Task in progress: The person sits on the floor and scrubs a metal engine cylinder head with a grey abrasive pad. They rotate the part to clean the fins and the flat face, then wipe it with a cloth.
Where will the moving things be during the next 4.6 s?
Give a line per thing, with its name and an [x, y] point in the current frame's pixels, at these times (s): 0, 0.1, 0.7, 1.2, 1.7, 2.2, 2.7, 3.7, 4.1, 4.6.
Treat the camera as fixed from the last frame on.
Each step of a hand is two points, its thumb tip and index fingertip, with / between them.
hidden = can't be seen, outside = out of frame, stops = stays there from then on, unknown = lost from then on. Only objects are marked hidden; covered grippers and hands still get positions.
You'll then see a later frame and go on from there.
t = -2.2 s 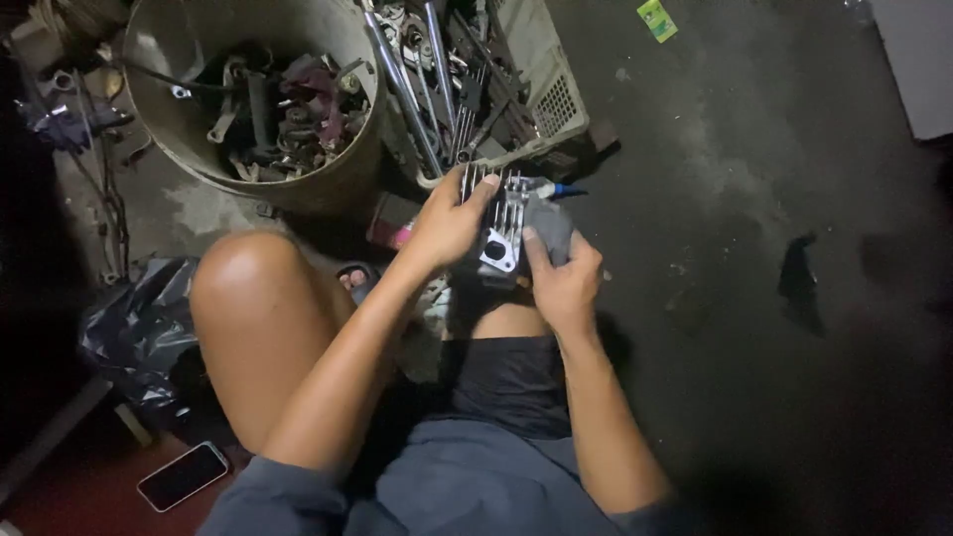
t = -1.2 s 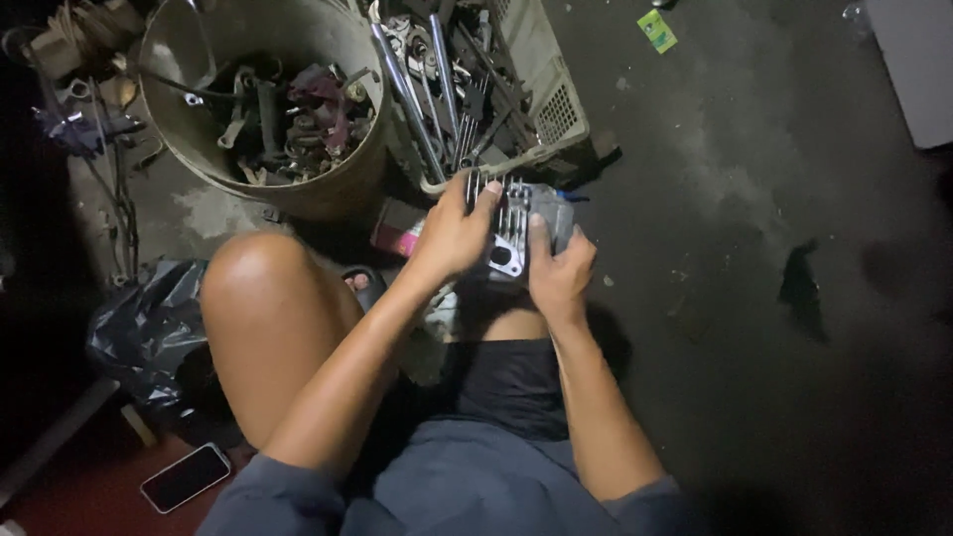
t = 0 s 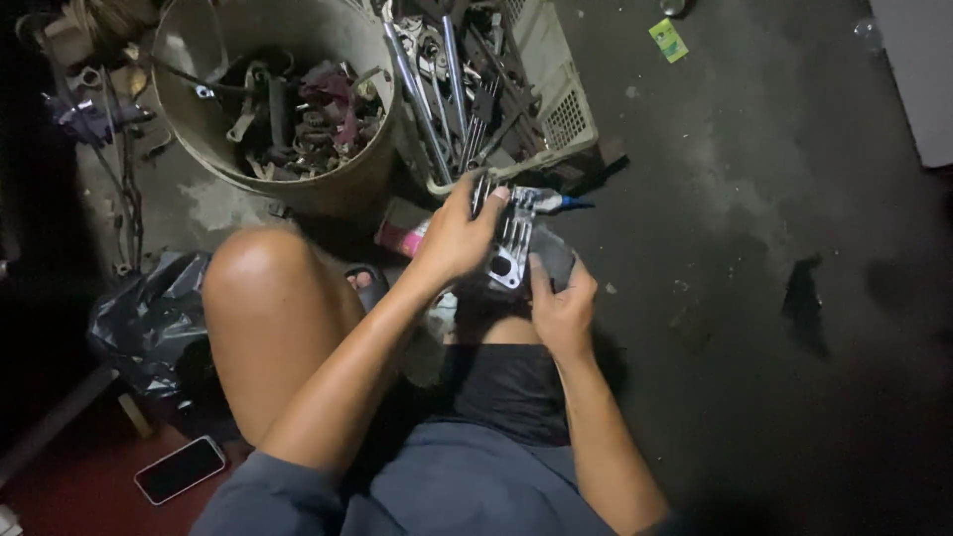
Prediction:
finned metal engine cylinder: [508, 235] [510, 231] [505, 237] [512, 236] [512, 236] [511, 232] [504, 240] [505, 236] [518, 250] [522, 256]
grey abrasive pad: [552, 255] [557, 234] [552, 252] [555, 253] [562, 237] [552, 247] [575, 263] [550, 242] [565, 256] [568, 251]
left hand: [505, 187]/[477, 177] [503, 190]/[479, 178] [498, 190]/[478, 176] [504, 194]/[478, 181] [505, 191]/[482, 179] [498, 191]/[479, 177] [498, 188]/[481, 180] [495, 190]/[473, 177] [514, 216]/[496, 183] [522, 223]/[511, 187]
right hand: [527, 248]/[531, 265] [535, 234]/[544, 259] [521, 243]/[531, 276] [536, 243]/[542, 275] [526, 229]/[547, 250] [534, 249]/[546, 276] [546, 268]/[589, 275] [527, 248]/[552, 267] [529, 257]/[535, 269] [555, 251]/[546, 256]

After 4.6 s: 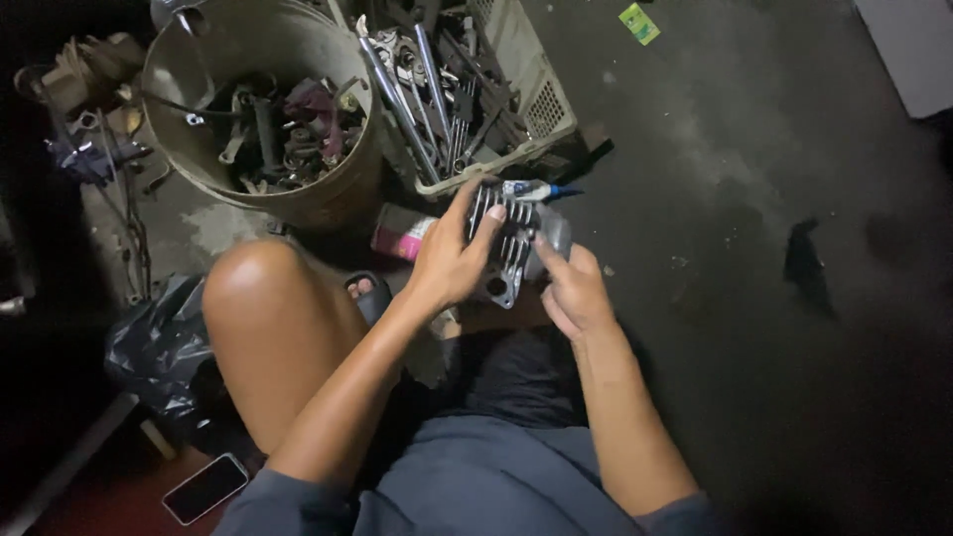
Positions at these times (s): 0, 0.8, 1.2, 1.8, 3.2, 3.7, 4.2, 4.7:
finned metal engine cylinder: [503, 244] [509, 248] [492, 243] [514, 205] [488, 238] [479, 232] stops
grey abrasive pad: [552, 235] [558, 242] [565, 245] [574, 233] [545, 280] [544, 259] [526, 230] [531, 232]
left hand: [498, 210]/[487, 177] [488, 208]/[493, 184] [473, 191]/[482, 176] [484, 255]/[479, 150] [485, 223]/[458, 165] [482, 206]/[455, 170] [476, 197]/[452, 173] [483, 200]/[459, 177]
right hand: [539, 237]/[532, 243] [543, 231]/[536, 240] [578, 220]/[570, 241] [559, 252]/[548, 252] [519, 282]/[525, 281] [526, 262]/[530, 253] [508, 237]/[524, 261] [506, 240]/[529, 255]

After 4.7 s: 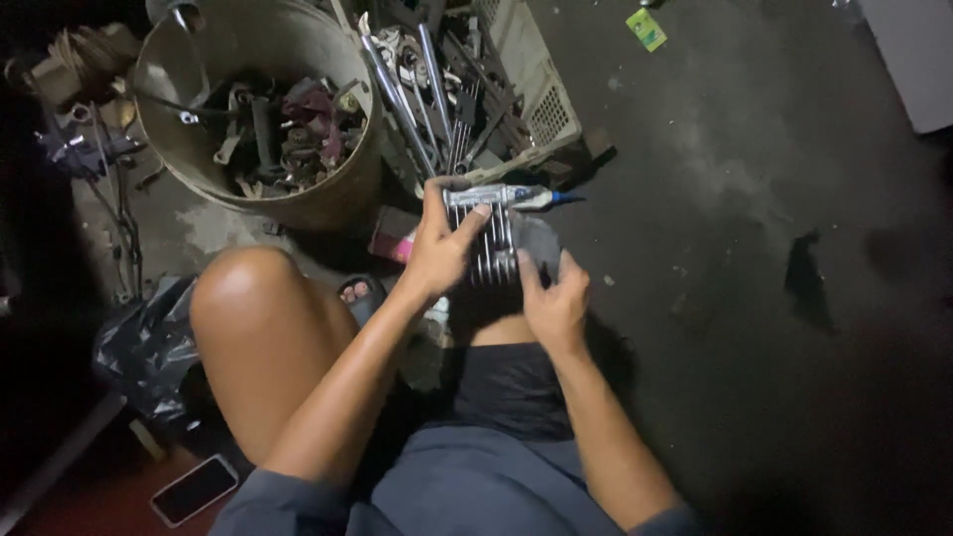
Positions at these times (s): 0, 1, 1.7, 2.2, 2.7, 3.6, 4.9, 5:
grey abrasive pad: [536, 243] [539, 230] [544, 228] [542, 262] [543, 240] [546, 249] [537, 259] [544, 266]
right hand: [510, 250]/[534, 266] [515, 232]/[530, 261] [526, 230]/[529, 256] [512, 271]/[522, 274] [527, 239]/[524, 261] [524, 252]/[530, 262] [524, 263]/[539, 286] [523, 265]/[535, 270]

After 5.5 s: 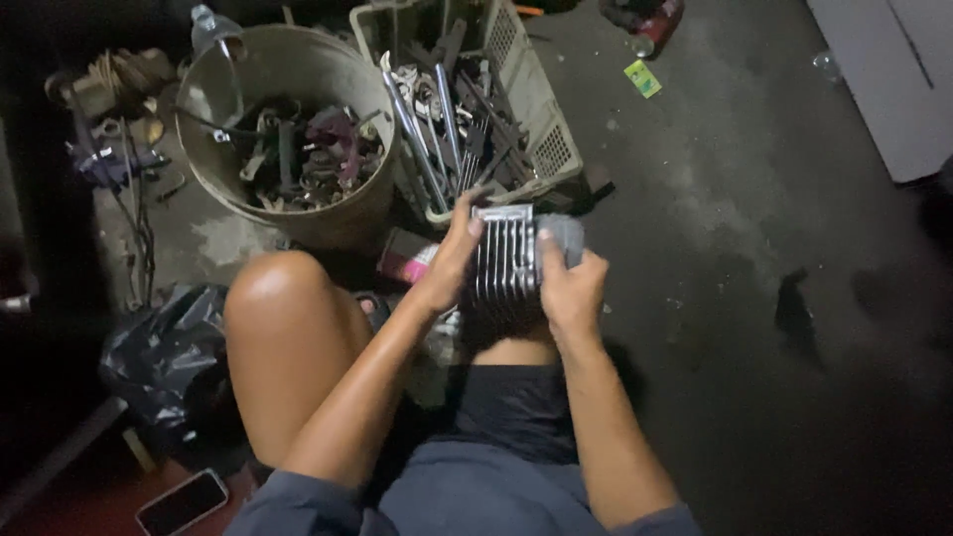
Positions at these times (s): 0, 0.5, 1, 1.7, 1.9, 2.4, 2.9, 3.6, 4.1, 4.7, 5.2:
finned metal engine cylinder: [502, 259] [475, 217] [477, 242] [479, 242] [479, 241] [482, 243] [484, 245] [497, 257] [500, 259] [497, 258] [487, 247]
grey abrasive pad: [561, 240] [575, 196] [543, 252] [537, 259] [540, 264] [541, 268] [540, 270] [530, 240] [535, 241] [537, 248] [539, 300]
left hand: [484, 214]/[480, 182] [508, 266]/[442, 173] [519, 285]/[445, 205] [515, 290]/[449, 199] [516, 288]/[452, 200] [515, 288]/[455, 206] [513, 293]/[458, 209] [515, 312]/[479, 214] [514, 314]/[483, 214] [512, 312]/[480, 214] [507, 288]/[465, 207]
right hand: [541, 235]/[542, 267] [570, 210]/[561, 224] [529, 250]/[533, 245] [531, 250]/[537, 243] [532, 258]/[532, 260] [531, 258]/[535, 262] [538, 261]/[532, 260] [525, 238]/[521, 239] [529, 240]/[525, 245] [530, 248]/[521, 249] [532, 313]/[534, 306]

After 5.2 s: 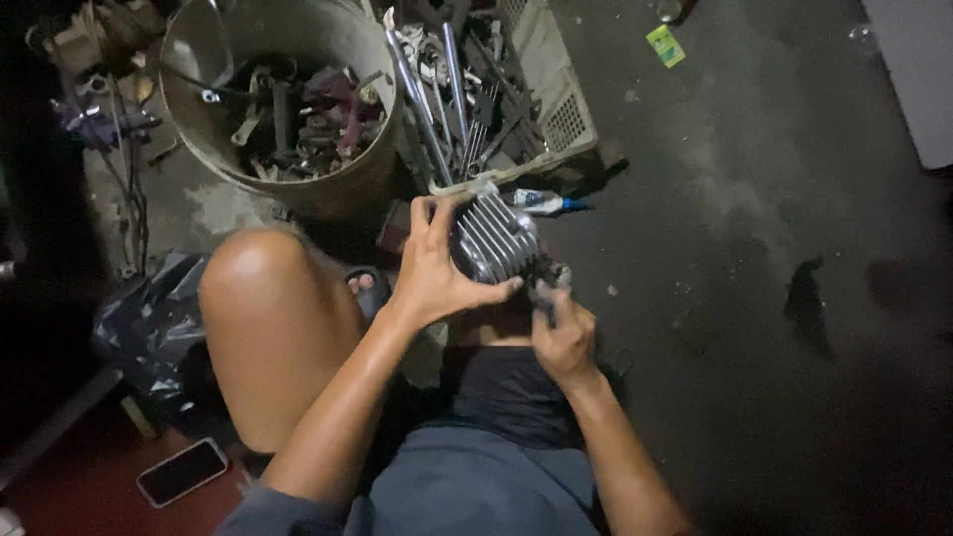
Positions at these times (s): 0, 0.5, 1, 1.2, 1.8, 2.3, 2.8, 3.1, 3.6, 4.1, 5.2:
finned metal engine cylinder: [493, 238] [488, 246] [493, 241] [506, 242] [504, 235] [506, 241] [500, 263] [485, 252] [479, 231] [480, 219] [472, 221]
grey abrasive pad: [543, 292] [532, 238] [524, 211] [539, 214] [554, 234] [561, 266] [583, 201] [559, 207] [552, 177] [565, 181] [583, 210]
left hand: [513, 284]/[471, 194] [505, 257]/[464, 198] [515, 305]/[468, 179] [514, 321]/[485, 187] [527, 290]/[466, 184] [519, 307]/[480, 186] [515, 327]/[465, 210] [509, 316]/[444, 202] [508, 291]/[447, 177] [500, 268]/[452, 168] [506, 272]/[428, 182]
right hand: [536, 305]/[538, 298] [534, 234]/[531, 232] [524, 223]/[519, 219] [546, 233]/[542, 227] [571, 240]/[564, 226] [573, 280]/[563, 268] [589, 220]/[590, 204] [560, 228]/[566, 219] [557, 196]/[548, 192] [567, 207]/[561, 199] [561, 226]/[575, 216]

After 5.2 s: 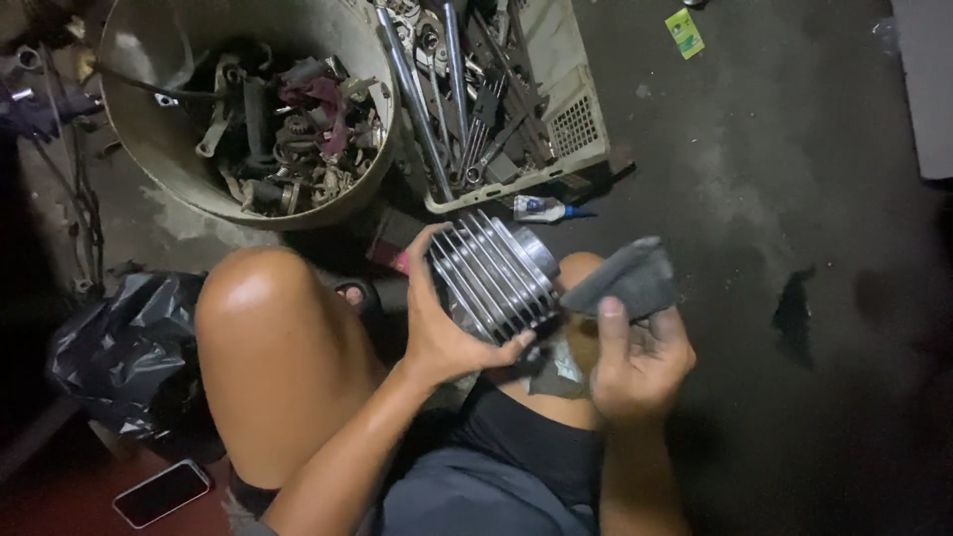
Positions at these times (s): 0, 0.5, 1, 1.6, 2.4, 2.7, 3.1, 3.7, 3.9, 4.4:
finned metal engine cylinder: [491, 277] [522, 288] [523, 282] [526, 279] [526, 278] [537, 283] [541, 283] [535, 279] [536, 284] [527, 286]
grey abrasive pad: [625, 281] [601, 337] [576, 320] [557, 300] [573, 322] [565, 306] [561, 300] [583, 337] [572, 303] [565, 326]
left hand: [528, 338]/[440, 226] [562, 353]/[479, 242] [551, 351]/[478, 236] [551, 348]/[481, 235] [541, 344]/[481, 232] [546, 351]/[493, 233] [551, 357]/[497, 233] [543, 351]/[491, 231] [548, 356]/[499, 233] [542, 357]/[489, 235]
right hand: [599, 297]/[615, 285] [595, 327]/[594, 332] [598, 330]/[573, 320] [593, 314]/[561, 293] [613, 348]/[583, 329] [601, 340]/[574, 318] [601, 333]/[572, 312] [615, 368]/[593, 350] [606, 327]/[580, 308] [599, 350]/[572, 332]

